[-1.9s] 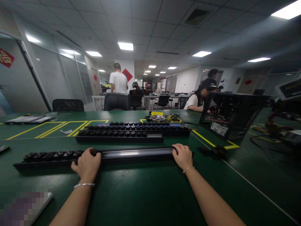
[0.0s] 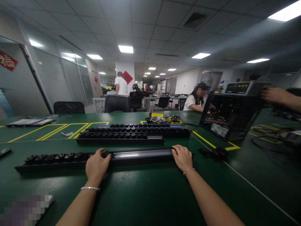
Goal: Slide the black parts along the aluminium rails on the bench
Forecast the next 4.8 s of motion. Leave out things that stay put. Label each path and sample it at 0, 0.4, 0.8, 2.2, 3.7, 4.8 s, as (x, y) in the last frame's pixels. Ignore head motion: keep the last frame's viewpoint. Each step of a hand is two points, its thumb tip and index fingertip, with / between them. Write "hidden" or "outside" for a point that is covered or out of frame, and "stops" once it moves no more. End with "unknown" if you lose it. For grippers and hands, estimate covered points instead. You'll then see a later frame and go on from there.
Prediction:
small black slider part: (105, 154) (109, 154) (110, 153) (117, 153) (125, 153) (130, 153)
left hand: (109, 153)/(103, 149) (113, 153)/(107, 149) (114, 153)/(108, 150) (118, 155)/(112, 155) (122, 157)/(122, 158) (126, 160)/(127, 157)

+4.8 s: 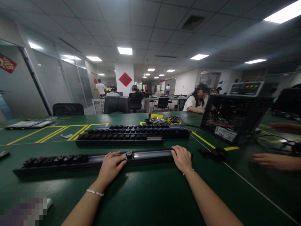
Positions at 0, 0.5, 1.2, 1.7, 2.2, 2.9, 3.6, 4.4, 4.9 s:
small black slider part: (129, 154) (132, 154) (135, 155) (137, 154) (138, 153) (139, 153) (141, 153) (143, 152) (144, 152)
left hand: (126, 162)/(126, 159) (128, 163)/(129, 158) (130, 166)/(132, 158) (130, 167)/(133, 158) (129, 168)/(133, 158) (128, 170)/(132, 156) (127, 163)/(131, 158) (126, 162)/(124, 161) (126, 161)/(124, 161)
right hand: (173, 150)/(172, 148) (173, 150)/(172, 148) (172, 150)/(171, 148) (159, 154)/(158, 149) (138, 156)/(138, 149) (137, 155)/(138, 150) (140, 154)/(141, 149) (143, 153)/(143, 148) (144, 153)/(144, 148)

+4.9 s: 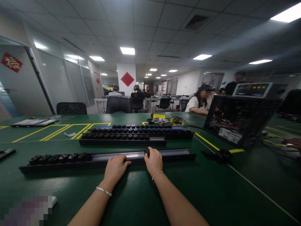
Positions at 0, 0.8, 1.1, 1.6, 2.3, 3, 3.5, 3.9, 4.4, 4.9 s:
small black slider part: (147, 152) (151, 152) (153, 152) (157, 152) (162, 151) (165, 150) (166, 151) (170, 151) (174, 151) (178, 151)
left hand: (129, 161)/(127, 161) (129, 162)/(127, 161) (129, 162)/(127, 161) (130, 162)/(127, 161) (129, 160)/(127, 154) (128, 160)/(126, 153) (128, 160)/(126, 153) (128, 160)/(125, 152) stops
right hand: (147, 153)/(148, 148) (150, 153)/(150, 149) (152, 153)/(152, 148) (157, 153)/(158, 147) (162, 152)/(162, 147) (164, 152)/(166, 147) (165, 152)/(167, 152) (169, 152)/(170, 152) (173, 152)/(174, 152) (178, 152)/(179, 150)

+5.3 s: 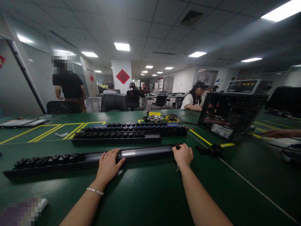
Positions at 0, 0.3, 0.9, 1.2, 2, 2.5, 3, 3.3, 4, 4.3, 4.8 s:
small black slider part: (177, 147) (177, 146) (181, 147) (184, 147) (188, 147) (189, 146) (191, 146) (192, 146) (195, 146) (198, 144) (199, 143)
left hand: (123, 158)/(119, 150) (123, 158)/(120, 150) (123, 158)/(120, 151) (123, 158)/(120, 151) (123, 158)/(120, 151) (123, 158)/(120, 151) (122, 158)/(120, 151) (123, 158)/(120, 153) (123, 159)/(120, 156) (123, 159)/(120, 157) (103, 153)/(99, 147)
right hand: (176, 147)/(178, 146) (176, 148)/(177, 148) (180, 147)/(182, 146) (182, 147)/(184, 146) (185, 146)/(187, 146) (188, 146)/(189, 145) (189, 145)/(190, 146) (190, 146)/(191, 147) (193, 146)/(194, 146) (196, 144)/(199, 144) (198, 143)/(201, 141)

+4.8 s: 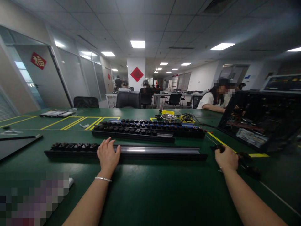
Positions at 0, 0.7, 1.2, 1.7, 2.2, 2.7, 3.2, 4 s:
small black slider part: (94, 148) (95, 149) (95, 148) (96, 147) (100, 147) (102, 147) (105, 147) (109, 147)
left hand: (118, 146)/(115, 141) (99, 147)/(91, 145) (98, 145)/(93, 146) (100, 146)/(94, 146) (102, 146)/(98, 146) (105, 147)/(101, 146) (108, 147)/(104, 146) (112, 147)/(108, 147)
right hand: (218, 149)/(221, 146) (189, 150)/(189, 157) stops

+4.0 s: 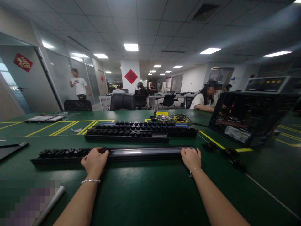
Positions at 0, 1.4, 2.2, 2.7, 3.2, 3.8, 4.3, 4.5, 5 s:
small black slider part: (103, 151) (110, 150) (113, 150) (115, 150) (117, 151) (119, 150) (121, 151) (122, 151) (124, 151)
left hand: (107, 150)/(102, 150) (114, 150)/(109, 150) (116, 150)/(111, 150) (119, 150)/(113, 150) (121, 150)/(115, 150) (122, 150)/(117, 150) (123, 151)/(119, 150) (123, 151)/(119, 150) (119, 151)/(120, 152)
right hand: (182, 148)/(182, 158) (182, 148)/(182, 157) (182, 148)/(182, 156) (182, 148)/(182, 157) (182, 148)/(182, 156) (182, 148)/(182, 156) (178, 153)/(179, 155) (175, 154)/(179, 155) (174, 155)/(179, 155)

